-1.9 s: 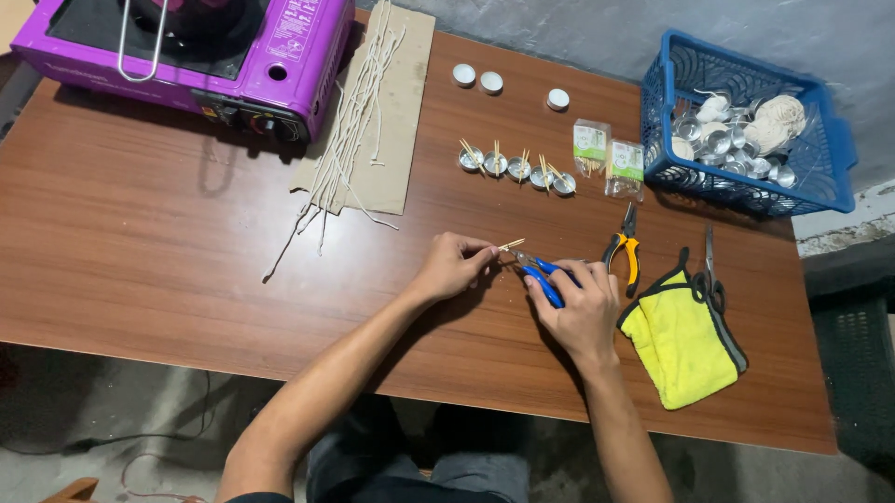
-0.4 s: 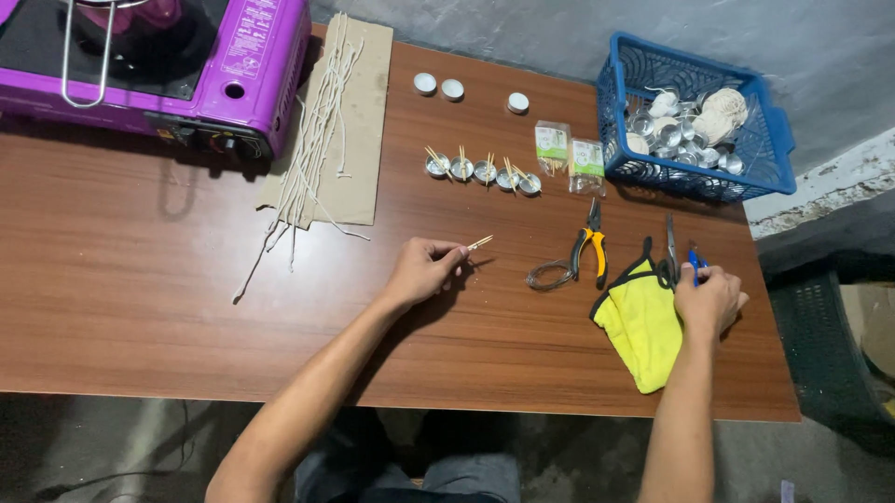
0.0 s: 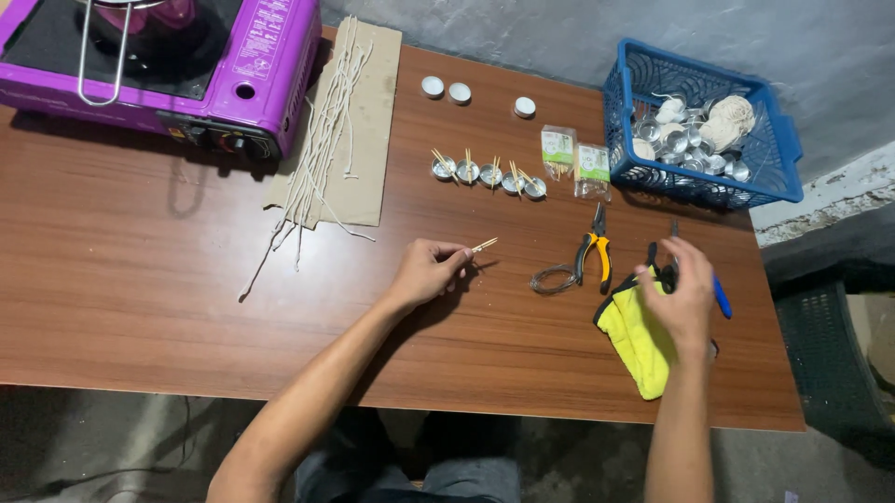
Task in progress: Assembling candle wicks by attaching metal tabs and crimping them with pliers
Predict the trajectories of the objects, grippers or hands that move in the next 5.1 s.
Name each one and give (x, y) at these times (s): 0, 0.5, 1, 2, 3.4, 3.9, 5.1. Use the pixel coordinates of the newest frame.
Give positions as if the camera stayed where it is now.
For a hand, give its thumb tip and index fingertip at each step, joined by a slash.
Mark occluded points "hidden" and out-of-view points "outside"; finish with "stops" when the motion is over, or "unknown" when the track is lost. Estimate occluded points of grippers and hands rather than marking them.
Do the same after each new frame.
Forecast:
toothpick pair with wick: (482, 246) (485, 254) (484, 262) (479, 271) (481, 271) (494, 273) (481, 252)
coil of thin wire: (554, 278) (601, 259) (656, 220) stops
left hand: (470, 256)/(476, 253) (471, 262)/(476, 262) (470, 265)/(472, 272) (468, 269)/(474, 275) (469, 269)/(471, 277) (484, 267)/(476, 281) (462, 246)/(456, 264)
right hand: (640, 270)/(662, 243) (583, 254)/(596, 233) (543, 246)/(540, 231) (485, 273)/(489, 268) (485, 273)/(486, 268) (497, 278)/(497, 271) (588, 253)/(601, 265)

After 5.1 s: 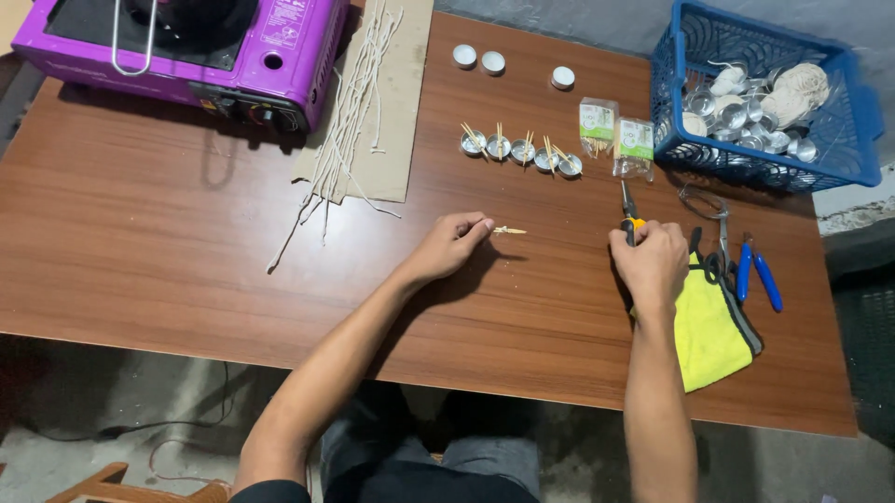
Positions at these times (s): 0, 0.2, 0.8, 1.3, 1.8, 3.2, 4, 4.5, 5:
yellow and black needle-nose pliers: (632, 224) (638, 223) (583, 232) (587, 226) (559, 246) stops
right hand: (623, 235)/(637, 248) (635, 233)/(646, 239) (578, 235)/(592, 259) (583, 240)/(570, 216) (548, 262)/(569, 264) (546, 265)/(576, 254) (541, 262)/(558, 239) (535, 264)/(555, 242) (546, 260)/(568, 246)

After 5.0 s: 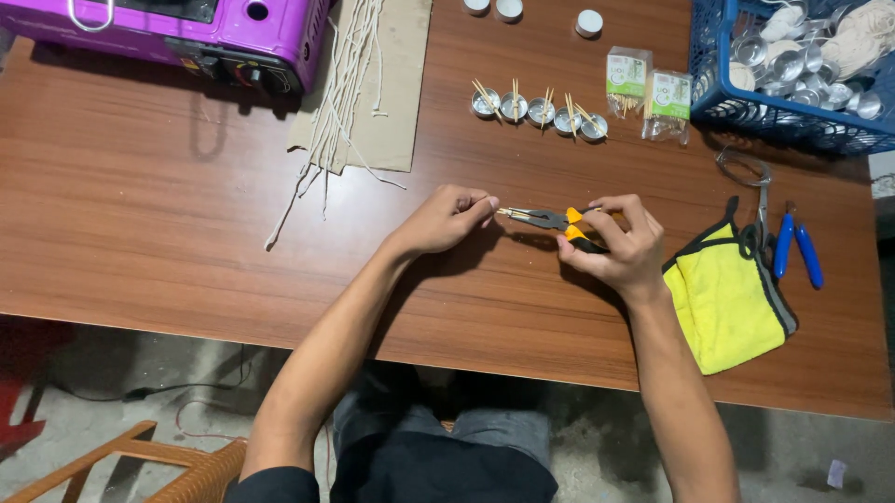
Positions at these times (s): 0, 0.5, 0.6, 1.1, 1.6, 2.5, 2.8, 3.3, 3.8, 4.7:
yellow and black needle-nose pliers: (571, 225) (572, 224) (572, 224) (570, 226) (571, 226) (574, 220) (577, 216) (629, 183) (581, 202) (530, 230)
toothpick pair with wick: (509, 212) (509, 213) (509, 213) (508, 214) (508, 215) (513, 212) (515, 209) (499, 167) (507, 172) (510, 180)
left hand: (493, 207)/(483, 230) (494, 207)/(483, 231) (495, 206)/(485, 231) (494, 209)/(483, 234) (494, 208)/(481, 233) (494, 203)/(485, 226) (497, 202)/(483, 223) (476, 171)/(476, 199) (485, 180)/(487, 202) (491, 186)/(488, 209)
right hand: (562, 236)/(587, 220) (561, 233)/(588, 240) (563, 234)/(589, 241) (562, 234)/(594, 243) (558, 235)/(589, 241) (564, 228)/(593, 235) (561, 232)/(599, 233) (622, 206)/(609, 189) (580, 233)/(594, 244) (536, 252)/(530, 263)

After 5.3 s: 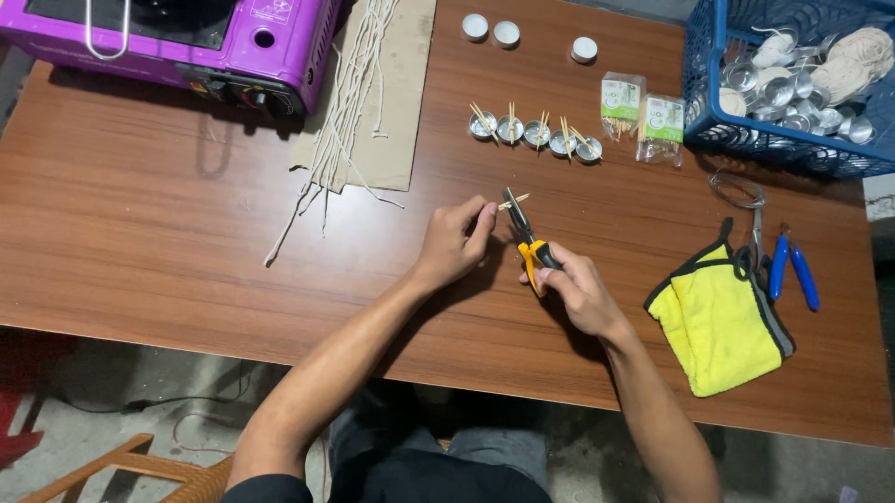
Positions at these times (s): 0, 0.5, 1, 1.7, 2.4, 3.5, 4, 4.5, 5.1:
yellow and black needle-nose pliers: (531, 249) (532, 249) (536, 254) (537, 255) (532, 255) (532, 256) (589, 222) (703, 211) (683, 205)
toothpick pair with wick: (512, 201) (514, 204) (519, 209) (520, 211) (518, 211) (518, 207) (502, 190) (506, 197) (497, 187)
left hand: (493, 208)/(487, 230) (494, 211)/(490, 231) (502, 215)/(499, 233) (503, 216)/(498, 235) (502, 215)/(496, 239) (500, 209)/(493, 238) (482, 190)/(473, 223) (488, 197)/(475, 226) (475, 193)/(474, 223)
right hand: (537, 267)/(534, 283) (536, 269)/(533, 279) (532, 282)/(523, 273) (535, 295)/(525, 286) (538, 295)/(510, 265) (549, 304)/(512, 262) (583, 260)/(574, 210) (671, 220)/(718, 205) (664, 212)/(692, 195)

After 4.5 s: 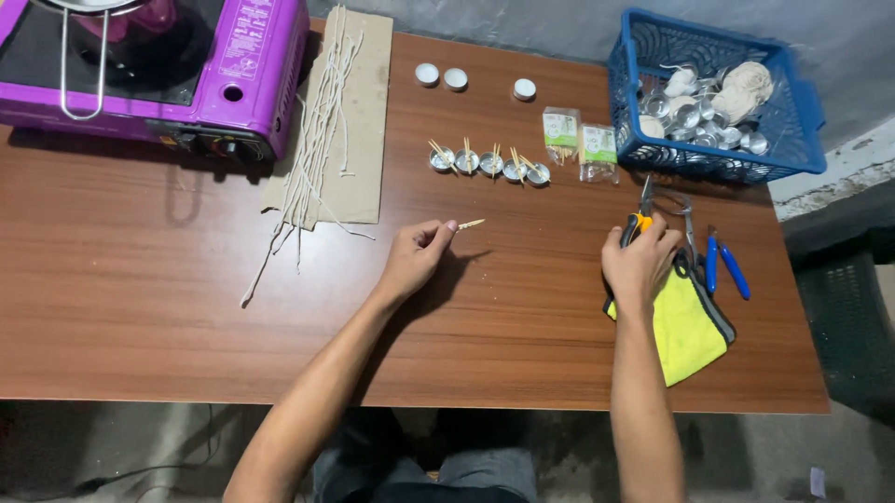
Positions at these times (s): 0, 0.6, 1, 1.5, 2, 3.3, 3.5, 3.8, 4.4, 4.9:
toothpick pair with wick: (468, 225) (459, 216) (463, 215) (465, 220) (465, 223) (483, 244) (482, 243) (525, 212) stops
empty aluminium tealight cup: hidden hidden hidden hidden (686, 126) (521, 224) stops
left hand: (452, 226)/(443, 254) (440, 223)/(442, 250) (444, 226)/(446, 246) (448, 226)/(447, 248) (450, 228)/(449, 249) (467, 243)/(453, 266) (464, 241)/(452, 263) stops
right hand: (616, 233)/(653, 217) (610, 226)/(631, 209) (662, 195)/(680, 180) (654, 125)/(662, 124) (670, 131)/(675, 123) (500, 248)/(494, 237) (498, 245)/(494, 241) (543, 221)/(540, 218) (542, 226)/(539, 223) (534, 233)/(541, 215)

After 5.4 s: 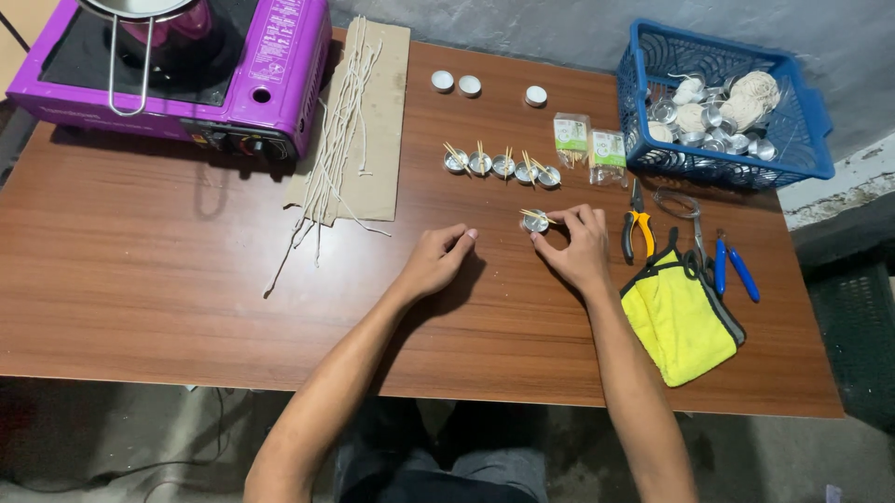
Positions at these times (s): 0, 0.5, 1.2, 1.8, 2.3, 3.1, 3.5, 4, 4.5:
toothpick pair with wick: (538, 217) (557, 204) (552, 194) stops
empty aluminium tealight cup: (534, 222) (551, 208) stops
left hand: (474, 233)/(465, 255) (475, 235)/(466, 255) (477, 238)/(467, 259) (481, 240)/(472, 260) (479, 239)/(469, 261) (374, 189)/(351, 194) (349, 210)/(339, 191) (364, 223)/(372, 230) (402, 227)/(394, 219)
right hand: (535, 238)/(550, 217) (548, 221)/(566, 207) (543, 213)/(562, 197) (546, 217)/(567, 199) (554, 226)/(594, 187) (705, 258)/(703, 262) (706, 263)/(707, 263) (704, 262)/(709, 262) (695, 266)/(708, 282)

